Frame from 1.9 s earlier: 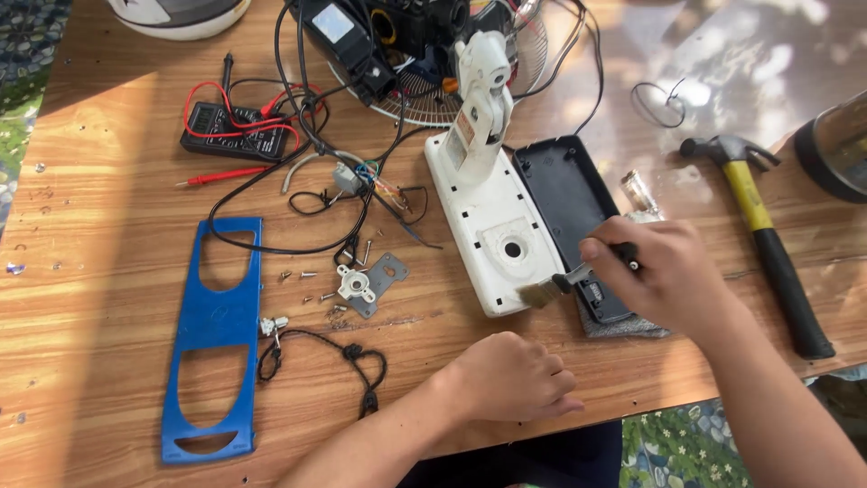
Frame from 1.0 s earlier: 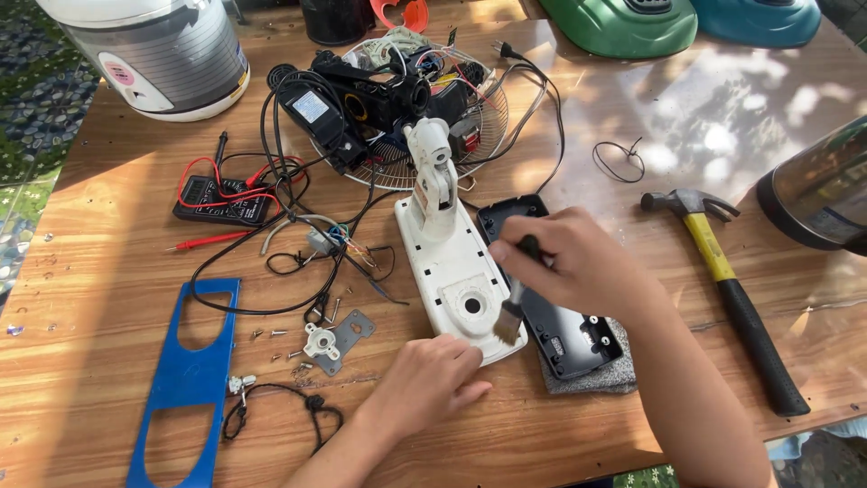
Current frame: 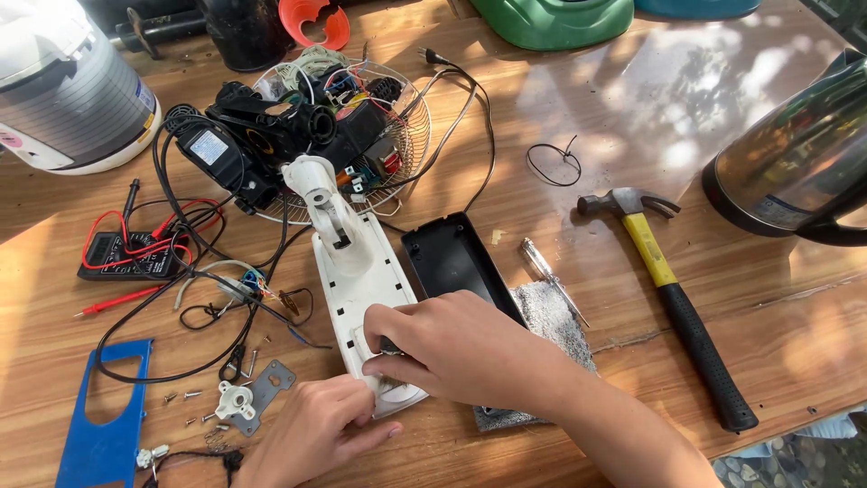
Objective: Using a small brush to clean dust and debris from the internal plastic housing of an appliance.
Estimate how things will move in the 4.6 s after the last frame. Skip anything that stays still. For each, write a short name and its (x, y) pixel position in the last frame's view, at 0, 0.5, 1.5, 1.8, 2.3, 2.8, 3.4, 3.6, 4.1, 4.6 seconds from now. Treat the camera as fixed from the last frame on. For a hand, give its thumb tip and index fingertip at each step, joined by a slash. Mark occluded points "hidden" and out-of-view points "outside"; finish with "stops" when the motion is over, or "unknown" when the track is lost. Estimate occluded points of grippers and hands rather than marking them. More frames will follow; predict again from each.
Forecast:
small black-handled paintbrush: (387, 347) (400, 307) (344, 304) (344, 344) (350, 367) (389, 409) (381, 395) (378, 390) (398, 387) (411, 357)
left hand: (398, 421)/(350, 426) (394, 416)/(344, 426) (365, 441)/(308, 406) (366, 441)/(305, 407) (362, 445)/(310, 414) (361, 445)/(312, 416) (365, 436)/(310, 412) (367, 429)/(310, 408) (366, 428)/(315, 402) (366, 429)/(318, 403)
right hand: (368, 367)/(393, 345) (382, 330)/(397, 319) (354, 329)/(354, 322) (349, 339)/(354, 335) (351, 378)/(351, 369) (368, 419)/(373, 406) (378, 415)/(387, 400) (378, 416)/(389, 396) (389, 406)/(392, 394) (383, 368)/(400, 363)

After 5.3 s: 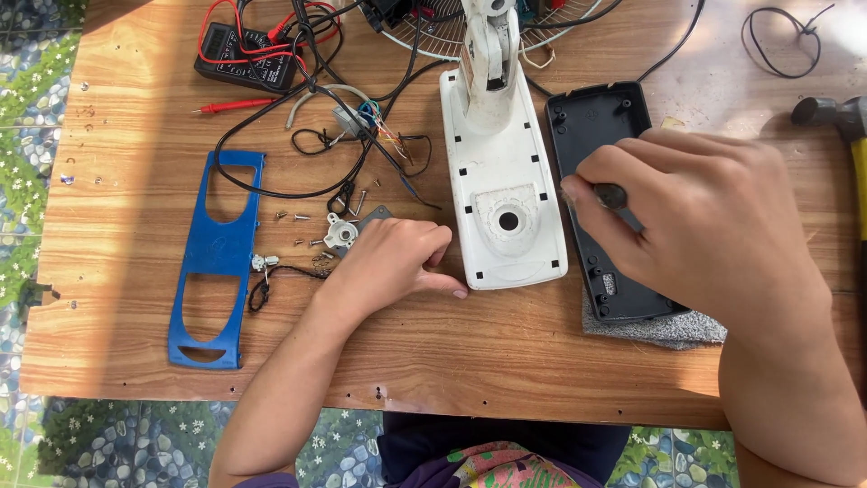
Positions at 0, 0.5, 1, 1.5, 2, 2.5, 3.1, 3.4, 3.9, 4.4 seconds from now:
small black-handled paintbrush: (606, 195) (520, 253) (529, 270) (517, 270) (581, 246) (571, 233) (594, 137) (554, 149) (557, 148) (610, 137)
right hand: (567, 191)/(588, 197) (514, 261)/(524, 254) (498, 278)/(511, 269) (504, 280)/(518, 270) (554, 247)/(572, 249) (554, 208)/(566, 212) (590, 125)/(596, 129) (561, 133)/(567, 137) (577, 117)/(580, 126) (629, 82)/(636, 96)

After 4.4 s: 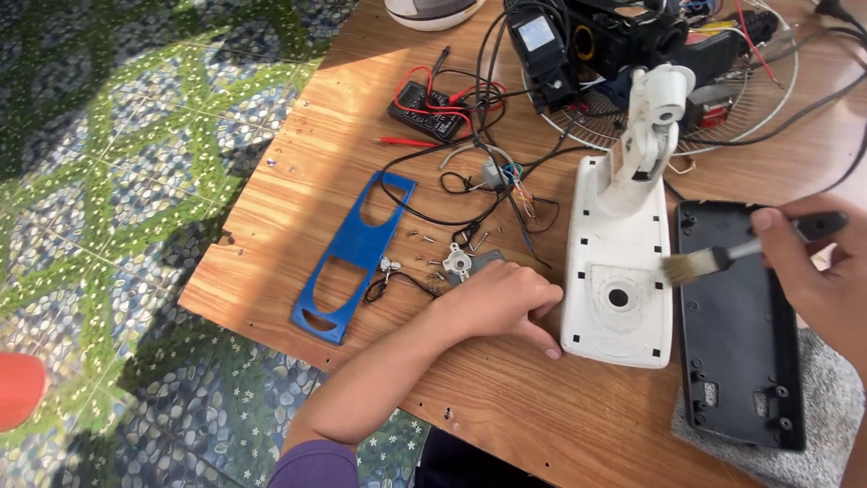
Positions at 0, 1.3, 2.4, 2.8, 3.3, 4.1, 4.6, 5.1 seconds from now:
small black-handled paintbrush: (748, 248) (720, 227) (681, 222) (676, 232) (756, 212) (646, 231) (638, 242) (653, 246)
right hand: (780, 204)/(785, 218) (747, 209)/(744, 222) (692, 223)/(688, 225) (701, 218)/(707, 222) (770, 193)/(775, 208) (654, 235)/(650, 231) (645, 242)/(630, 235) (656, 250)/(646, 248)

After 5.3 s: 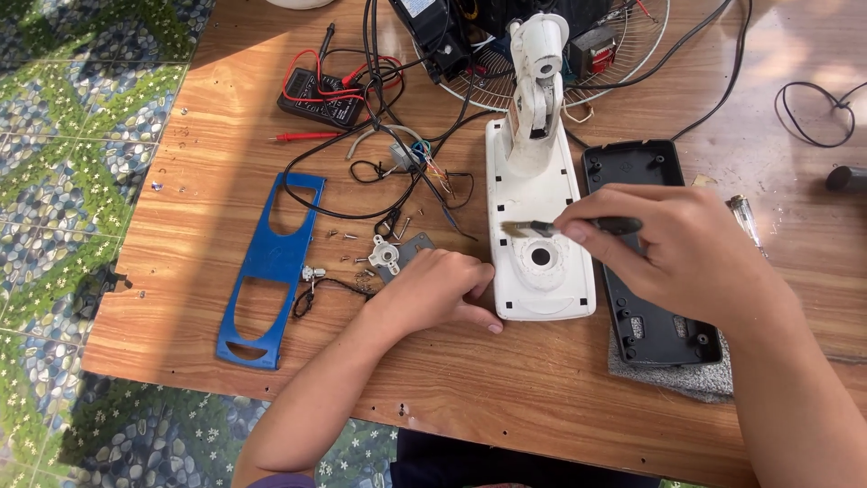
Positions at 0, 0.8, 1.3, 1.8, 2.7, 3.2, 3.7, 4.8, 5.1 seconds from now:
small black-handled paintbrush: (565, 228) (575, 183) (575, 197) (593, 203) (621, 245) (581, 261) (562, 258) (560, 289) (557, 273)
right hand: (574, 220)/(568, 216) (574, 196)/(576, 202) (576, 206)/(576, 209) (604, 187)/(609, 198) (609, 194)/(636, 241) (568, 220)/(598, 246) (556, 230)/(573, 263) (539, 254)/(562, 283) (540, 236)/(567, 269)

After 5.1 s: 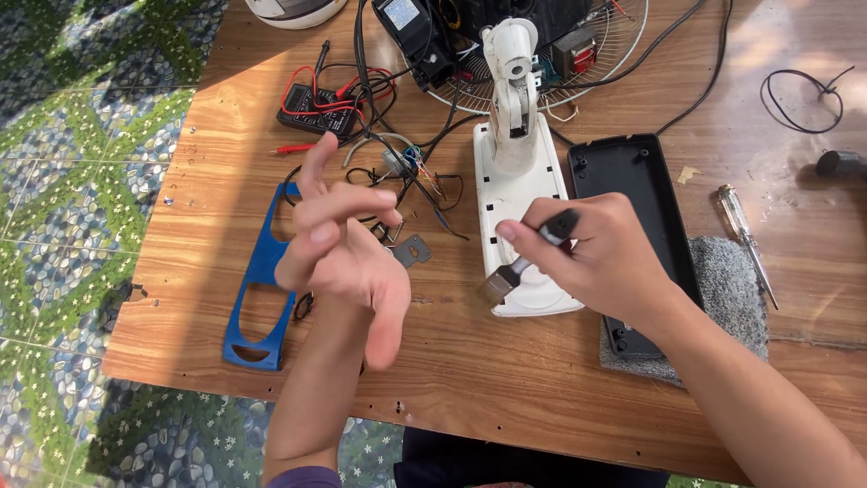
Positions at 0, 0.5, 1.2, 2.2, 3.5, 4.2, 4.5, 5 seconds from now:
small black-handled paintbrush: (527, 260) (535, 246) (544, 252) (513, 256) (495, 273) (531, 278) (536, 272) (553, 265)
left hand: (374, 372)/(329, 243) (392, 322)/(368, 222) (399, 326)/(382, 227) (403, 322)/(389, 220) (403, 321)/(388, 222) (403, 321)/(389, 225) (403, 319)/(392, 222) (409, 323)/(397, 224)
right hand: (508, 225)/(537, 256) (516, 218)/(543, 242) (523, 221)/(556, 251) (501, 244)/(511, 251) (479, 279)/(492, 275) (508, 273)/(557, 285) (524, 265)/(546, 272) (516, 252)/(574, 268)

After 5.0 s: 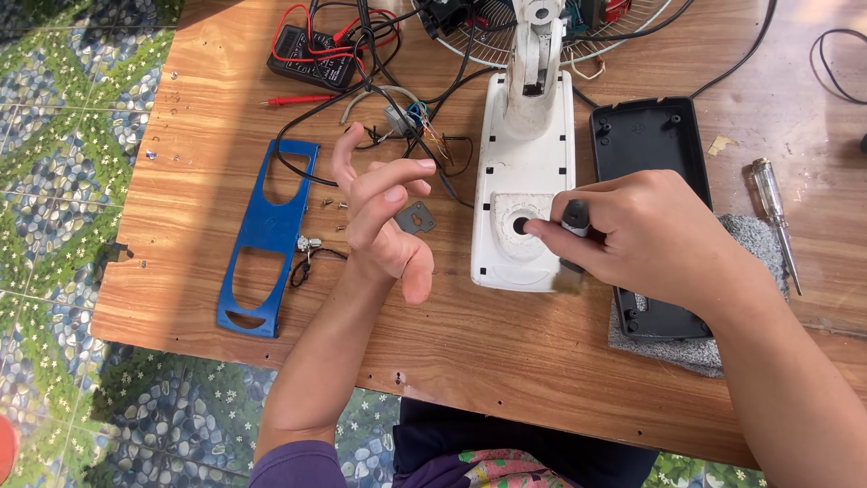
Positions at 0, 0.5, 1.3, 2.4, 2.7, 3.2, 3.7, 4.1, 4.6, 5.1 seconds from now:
small black-handled paintbrush: (573, 244) (574, 214) (572, 256) (828, 187) (827, 200) (827, 207) stops
left hand: (413, 304)/(402, 194) (418, 304)/(413, 191) (423, 307)/(424, 191) (442, 295)/(451, 186) (444, 292)/(453, 185) (514, 222)/(502, 159) (518, 241)/(500, 197) (516, 233)/(503, 198) (516, 233)/(502, 201) (523, 230)/(502, 189)
right hand: (533, 227)/(595, 248) (539, 224)/(597, 248) (542, 242)/(590, 256) (804, 125)/(844, 140) (813, 118)/(845, 99) (648, 131)/(613, 127) (605, 141)/(578, 135) (604, 156)/(580, 156) (606, 171)/(576, 162) (595, 187)/(563, 173)

